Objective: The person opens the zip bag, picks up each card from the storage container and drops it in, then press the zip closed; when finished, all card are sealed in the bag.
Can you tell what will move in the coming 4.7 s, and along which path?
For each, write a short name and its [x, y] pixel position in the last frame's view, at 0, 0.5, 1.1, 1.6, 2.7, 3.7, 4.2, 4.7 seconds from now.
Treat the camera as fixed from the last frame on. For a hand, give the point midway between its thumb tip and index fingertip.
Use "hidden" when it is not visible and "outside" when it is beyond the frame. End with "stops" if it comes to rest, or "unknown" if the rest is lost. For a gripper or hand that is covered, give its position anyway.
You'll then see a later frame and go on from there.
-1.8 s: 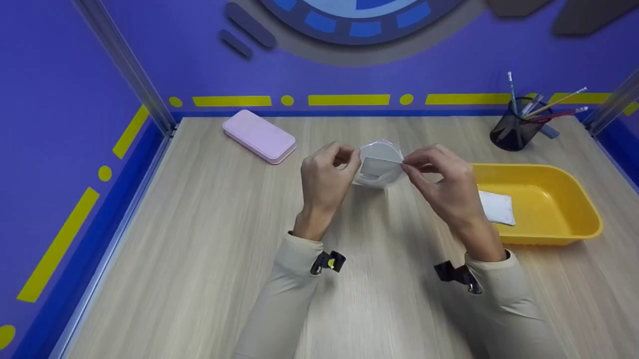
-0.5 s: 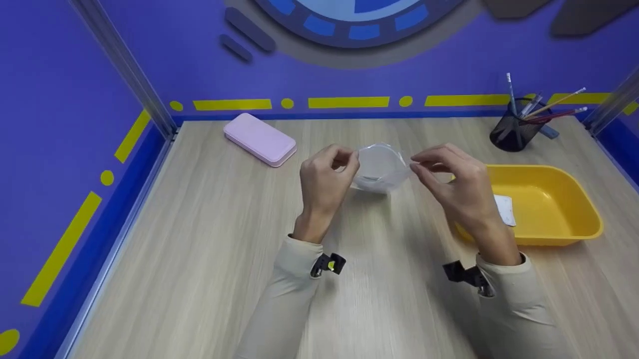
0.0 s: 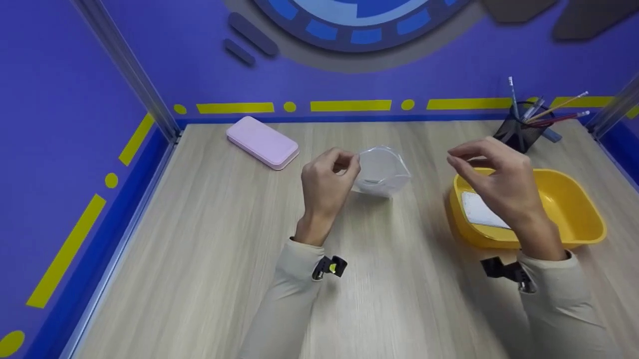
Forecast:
white card: [484, 210] [484, 210] [484, 210] [484, 210] [483, 214] [492, 210] [491, 180] [470, 150]
right hand: [454, 162] [469, 175] [481, 185] [479, 195] [474, 205] [486, 186] [502, 160] [503, 143]

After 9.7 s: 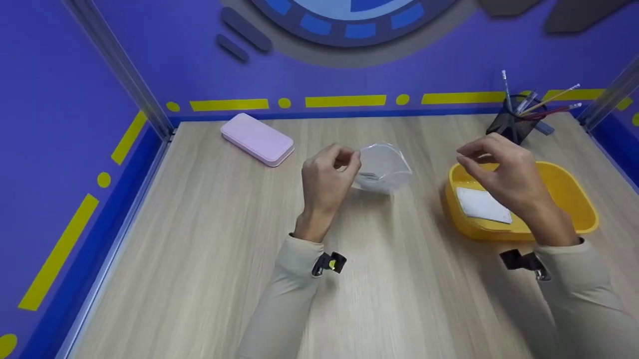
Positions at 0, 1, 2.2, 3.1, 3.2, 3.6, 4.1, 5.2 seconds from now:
white card: [483, 205] [483, 205] [480, 204] [476, 167] [467, 162] [441, 147] [433, 155] [405, 157]
right hand: [461, 164] [469, 186] [469, 196] [486, 148] [485, 143] [476, 138] [466, 137] [448, 149]

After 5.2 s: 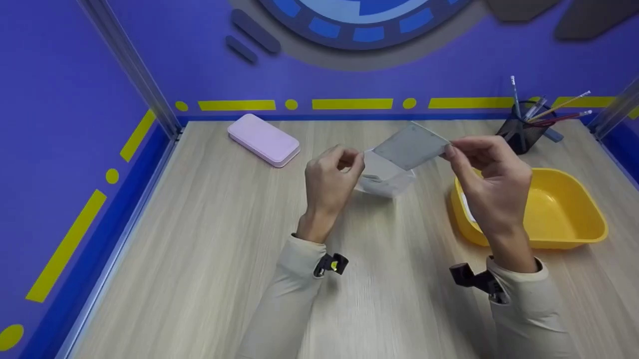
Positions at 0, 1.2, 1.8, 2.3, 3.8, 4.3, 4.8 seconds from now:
white card: [411, 146] [388, 161] [387, 168] hidden hidden hidden hidden
right hand: [454, 153] [417, 165] [415, 171] [414, 175] [475, 181] [471, 196] [471, 204]

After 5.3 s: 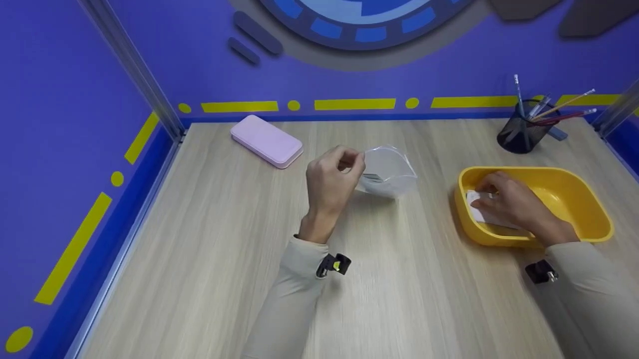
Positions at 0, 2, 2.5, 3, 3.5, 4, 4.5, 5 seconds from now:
white card: [489, 212] [457, 157] [442, 153] [436, 151] [428, 147] [412, 153] [400, 161] [396, 169]
right hand: [476, 201] [490, 145] [478, 146] [476, 146] [475, 148] [459, 155] [433, 164] [418, 169]

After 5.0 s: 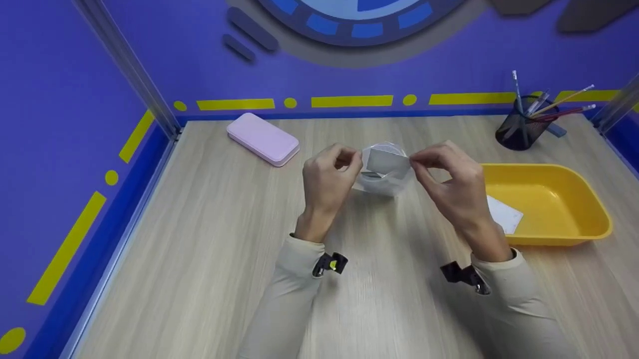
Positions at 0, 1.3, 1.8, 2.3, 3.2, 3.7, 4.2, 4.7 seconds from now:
white card: [387, 164] [384, 164] [380, 176] hidden hidden hidden hidden hidden
right hand: [415, 166] [410, 170] [408, 174] [425, 166] [483, 169] [487, 182] [484, 194] [481, 202]

